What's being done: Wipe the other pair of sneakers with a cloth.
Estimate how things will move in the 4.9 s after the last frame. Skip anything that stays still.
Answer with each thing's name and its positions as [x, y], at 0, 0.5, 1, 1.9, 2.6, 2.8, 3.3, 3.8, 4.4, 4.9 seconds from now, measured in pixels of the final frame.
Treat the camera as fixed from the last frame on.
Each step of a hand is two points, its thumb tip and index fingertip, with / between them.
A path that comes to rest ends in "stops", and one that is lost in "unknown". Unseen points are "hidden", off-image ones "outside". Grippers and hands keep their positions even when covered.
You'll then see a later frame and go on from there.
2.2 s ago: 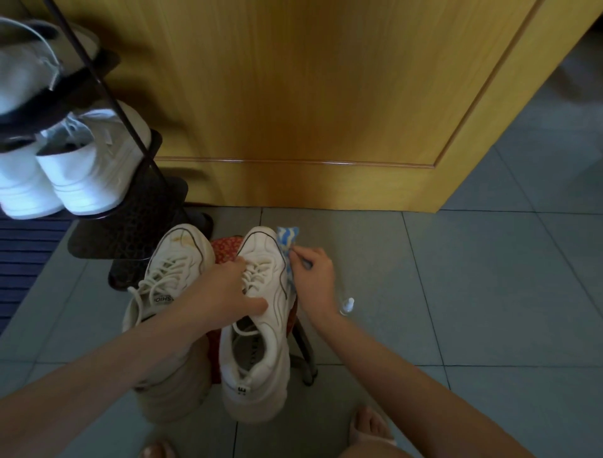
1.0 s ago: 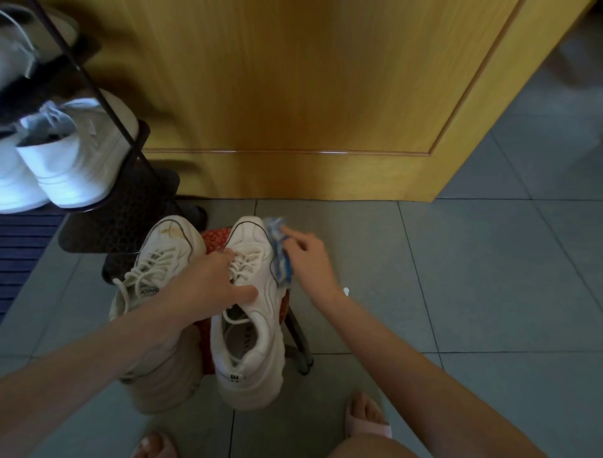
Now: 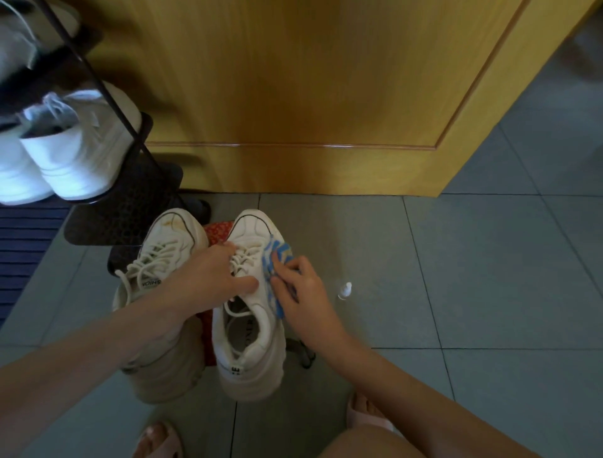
blue and white striped cloth: [276, 264] [293, 264] [273, 298] [288, 300] [289, 290] [295, 317] [272, 259] [285, 346] [282, 325] [295, 349]
left hand: [260, 275]/[238, 239] [263, 274]/[244, 249] [260, 275]/[239, 244] [262, 270]/[240, 241] [268, 275]/[234, 234] [267, 275]/[234, 234] [263, 274]/[246, 251] [260, 271]/[236, 255] [258, 267]/[230, 268] [257, 270]/[235, 282]
right hand: [274, 275]/[269, 254] [292, 265]/[285, 237] [273, 315]/[259, 296] [284, 312]/[277, 292] [283, 301]/[281, 275] [294, 307]/[286, 292] [271, 273]/[266, 245] [281, 350]/[279, 347] [277, 339]/[271, 316] [288, 363]/[293, 333]

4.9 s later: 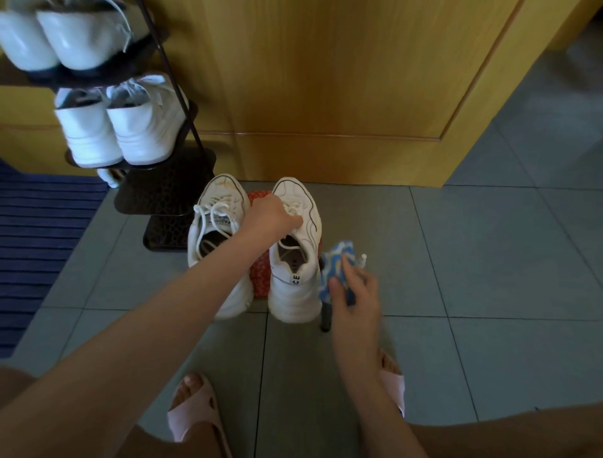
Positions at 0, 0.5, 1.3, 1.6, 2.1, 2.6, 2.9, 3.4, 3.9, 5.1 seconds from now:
blue and white striped cloth: [335, 269] [321, 296] [279, 299] [239, 306] [270, 303] [291, 248] [278, 193] [292, 246] [291, 181] [294, 205]
chunky white sneaker with black piping: [295, 247] [294, 248] [283, 247] [283, 247] [295, 246] [307, 240] [310, 240] stops
left hand: [298, 218]/[283, 223] [326, 210]/[282, 211] [266, 295]/[282, 263] [233, 294]/[236, 277] [271, 301]/[264, 279] [297, 253]/[294, 229] [281, 203]/[280, 183] [295, 255]/[297, 230] [285, 186]/[292, 175] [297, 218]/[298, 202]
right hand: [330, 281]/[334, 256] [309, 319]/[320, 285] [272, 314]/[284, 274] [266, 261]/[299, 217] [296, 276]/[308, 260] [322, 283]/[319, 280] [324, 284]/[323, 280] [325, 283]/[323, 280] [325, 281]/[321, 272] [322, 276]/[317, 271]

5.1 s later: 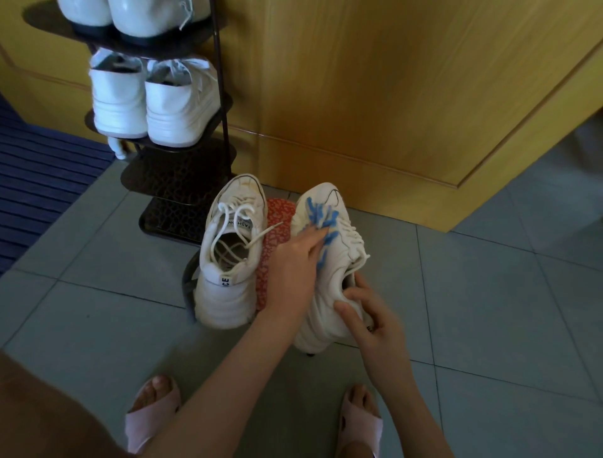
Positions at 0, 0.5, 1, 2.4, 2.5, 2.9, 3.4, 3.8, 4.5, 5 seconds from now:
blue and white striped cloth: [322, 225] [303, 241] [325, 274] [303, 198] [307, 197] [303, 256] [291, 321] [251, 235] [273, 150] [240, 178]
chunky white sneaker with black piping: [334, 266] [323, 266] [334, 260] [329, 263] [329, 263] [331, 262] [305, 256] [297, 269] [305, 258] [305, 258]
left hand: [323, 239]/[326, 222] [304, 247]/[311, 225] [323, 296]/[329, 270] [304, 205]/[309, 198] [302, 208]/[309, 196] [301, 260]/[311, 249] [283, 311]/[293, 302] [249, 228]/[254, 209] [228, 174]/[213, 168] [259, 202]/[240, 197]
right hand: [338, 306]/[334, 299] [332, 306]/[331, 298] [341, 303]/[339, 299] [333, 303]/[329, 297] [332, 298]/[330, 294] [330, 298]/[328, 295] [305, 287]/[306, 287] [310, 233]/[299, 217] [264, 141]/[267, 135] [247, 186]/[234, 176]

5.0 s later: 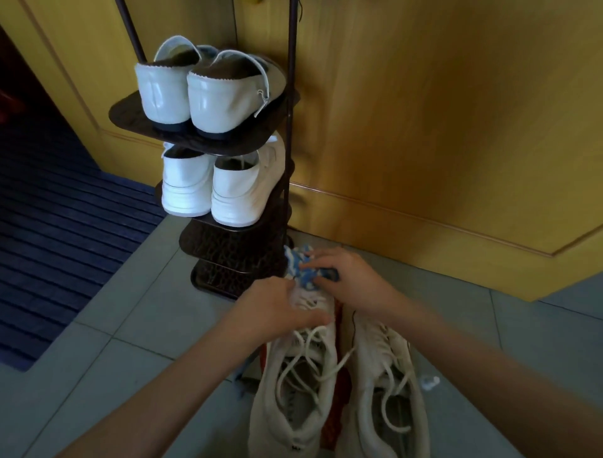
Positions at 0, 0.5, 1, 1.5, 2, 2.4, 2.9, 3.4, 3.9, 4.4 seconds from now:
blue and white striped cloth: [304, 266] [309, 262] [335, 313] [316, 268] [277, 258] [290, 288] [274, 317] [293, 279] [280, 306] [273, 298]
chunky white sneaker with black piping: [298, 364] [297, 361] [295, 367] [296, 372] [297, 369] [301, 375] stops
left hand: [330, 313]/[304, 292] [334, 318]/[299, 283] [323, 316]/[282, 262] [314, 296]/[274, 264] [273, 259]/[274, 252] [276, 296]/[286, 278] [271, 326]/[281, 325] [287, 267]/[284, 259] [277, 318]/[294, 295] [269, 297]/[278, 288]
right hand: [312, 277]/[297, 263] [313, 277]/[298, 259] [331, 318]/[321, 319] [330, 266]/[308, 263] [309, 246]/[301, 225] [310, 280]/[312, 259] [309, 280]/[310, 256] [310, 281]/[308, 264] [307, 281]/[308, 256] [307, 283]/[306, 258]

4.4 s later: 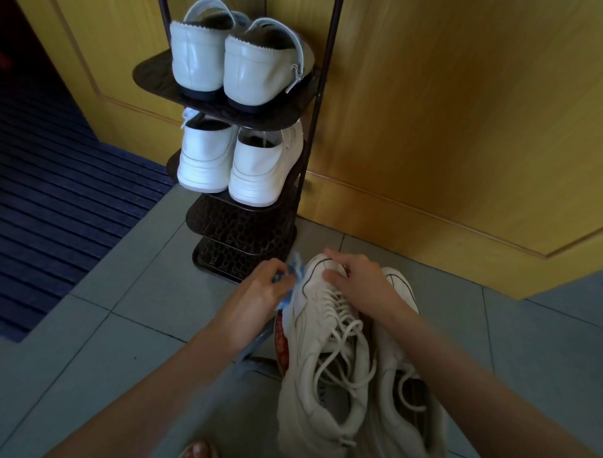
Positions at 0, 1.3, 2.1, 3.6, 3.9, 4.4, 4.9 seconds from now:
blue and white striped cloth: [291, 280] [311, 263] [329, 244] [316, 247] [321, 286] [337, 253] [324, 275]
chunky white sneaker with black piping: [323, 354] [325, 354] [326, 357] [298, 362] [289, 365] stops
left hand: [288, 279]/[295, 270] [301, 267]/[318, 257] [333, 234]/[328, 216] [297, 323]/[286, 276] [289, 319]/[279, 277] [284, 321]/[279, 282] [287, 326]/[277, 281]
right hand: [326, 266]/[324, 243] [324, 274]/[326, 274] [322, 249]/[331, 203] [320, 260]/[306, 238] [323, 313]/[310, 280] [339, 257]/[326, 232] [322, 305]/[313, 275]

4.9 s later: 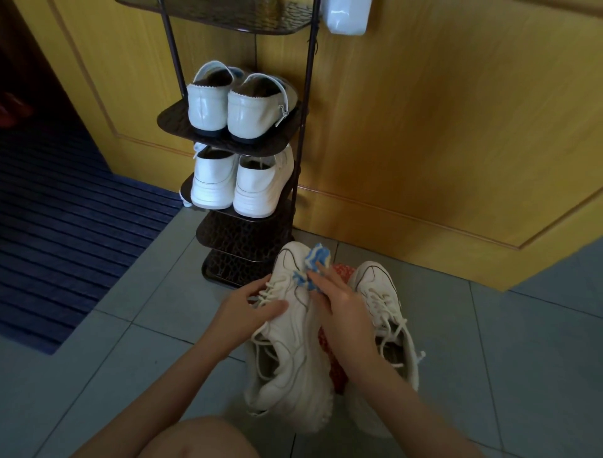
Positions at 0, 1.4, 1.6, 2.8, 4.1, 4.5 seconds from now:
blue and white striped cloth: [314, 265] [286, 232] [266, 250] [294, 296] [291, 390] [303, 441]
chunky white sneaker with black piping: [289, 336] [290, 340] [290, 342] [280, 339] [290, 333] [302, 330]
right hand: [313, 289]/[305, 266] [298, 238]/[280, 225] [274, 239]/[265, 243] [302, 333]/[290, 303] [301, 434]/[279, 402] outside/[304, 449]

